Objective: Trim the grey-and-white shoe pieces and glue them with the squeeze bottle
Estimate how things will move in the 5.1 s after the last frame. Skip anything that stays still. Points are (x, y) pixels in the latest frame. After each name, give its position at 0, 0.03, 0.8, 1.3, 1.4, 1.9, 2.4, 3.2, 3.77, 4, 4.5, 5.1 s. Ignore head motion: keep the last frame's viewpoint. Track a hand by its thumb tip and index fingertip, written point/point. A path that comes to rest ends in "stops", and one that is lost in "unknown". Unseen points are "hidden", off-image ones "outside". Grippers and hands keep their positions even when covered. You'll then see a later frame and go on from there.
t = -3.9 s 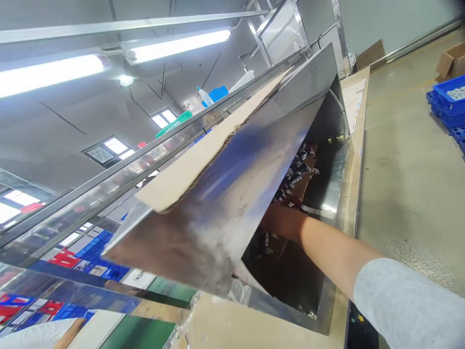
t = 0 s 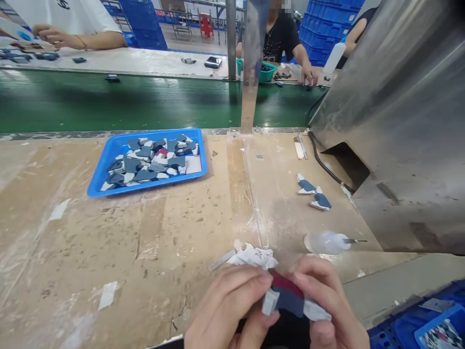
grey-and-white shoe piece with red side: (291, 299) (285, 296) (269, 306) (249, 305) (253, 313) (244, 307) (244, 304) (243, 304) (243, 304) (243, 303) (245, 303) (244, 294)
right hand: (324, 335)/(292, 289) (312, 332)/(285, 283) (283, 327)/(271, 278) unknown

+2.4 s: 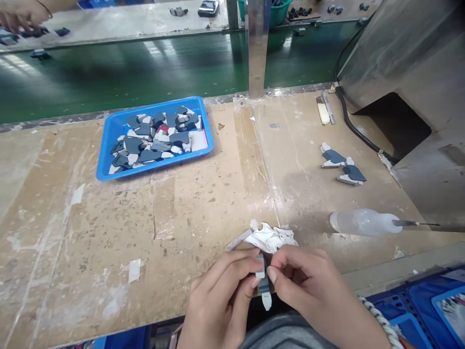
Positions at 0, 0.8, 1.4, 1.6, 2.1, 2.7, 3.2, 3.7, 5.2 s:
grey-and-white shoe piece with red side: (264, 282) (263, 282) (262, 282) (262, 282) (265, 282) (263, 273) (258, 271) (259, 270) (253, 267)
left hand: (251, 277)/(263, 270) (249, 276)/(262, 271) (248, 277)/(258, 272) (250, 277)/(261, 270) (259, 280)/(264, 271) (251, 277)/(252, 268) (252, 280)/(246, 272) (255, 273)/(245, 275) (255, 282)/(228, 274)
right hand: (271, 276)/(278, 292) (269, 275)/(282, 276) (272, 278)/(281, 278) (267, 276)/(274, 275) (268, 274)/(273, 283) (268, 281)/(262, 268) (266, 277)/(260, 269) (266, 274)/(262, 277) (258, 274)/(256, 265)

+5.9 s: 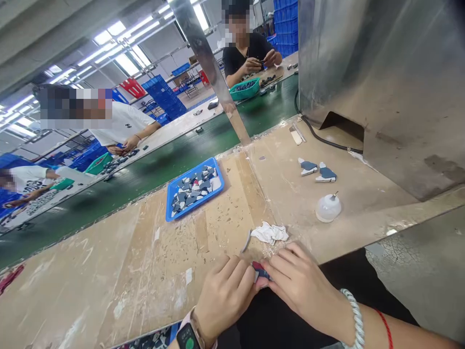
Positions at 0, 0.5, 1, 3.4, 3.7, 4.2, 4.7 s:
grey-and-white shoe piece with red side: (261, 272) (258, 269) (264, 257) (274, 261) (280, 268) (281, 266) (275, 249)
left hand: (263, 276)/(249, 289) (258, 263)/(253, 262) (266, 264)/(269, 250) (267, 265)/(272, 265) (281, 272)/(279, 271) (279, 273)/(279, 266) (270, 257)/(270, 241)
right hand: (267, 274)/(258, 270) (264, 297)/(267, 281) (293, 265)/(279, 254) (271, 268)/(266, 257) (275, 269)/(275, 271) (273, 275)/(274, 260) (338, 225)/(369, 180)

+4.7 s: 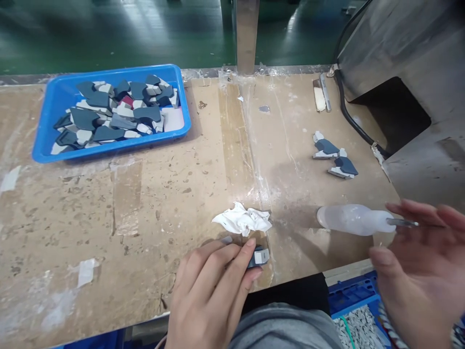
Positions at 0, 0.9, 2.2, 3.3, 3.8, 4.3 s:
grey-and-white shoe piece with red side: (257, 257) (267, 263) (274, 238) hidden hidden (272, 239)
translucent squeeze bottle with needle tip: (355, 220) (352, 250) (353, 253) (373, 217) hidden hidden
flat metal trimming blade: (226, 239) (215, 247) (215, 239) stops
left hand: (245, 266)/(252, 244) (263, 277)/(279, 240) (264, 257)/(278, 253) unknown
right hand: (358, 246)/(438, 206) (320, 266)/(327, 221) (335, 265)/(349, 236) (396, 236)/(356, 211) unknown

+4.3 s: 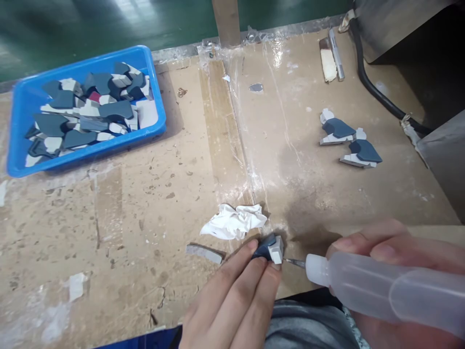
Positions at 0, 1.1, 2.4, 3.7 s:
grey-and-white shoe piece with red side: (270, 249) (277, 261) (282, 257) (278, 256)
translucent squeeze bottle with needle tip: hidden (450, 278) (440, 302) (398, 293)
left hand: (260, 282)/(280, 274) (268, 293)/(285, 301) (277, 265)/(282, 273) (269, 268)/(276, 268)

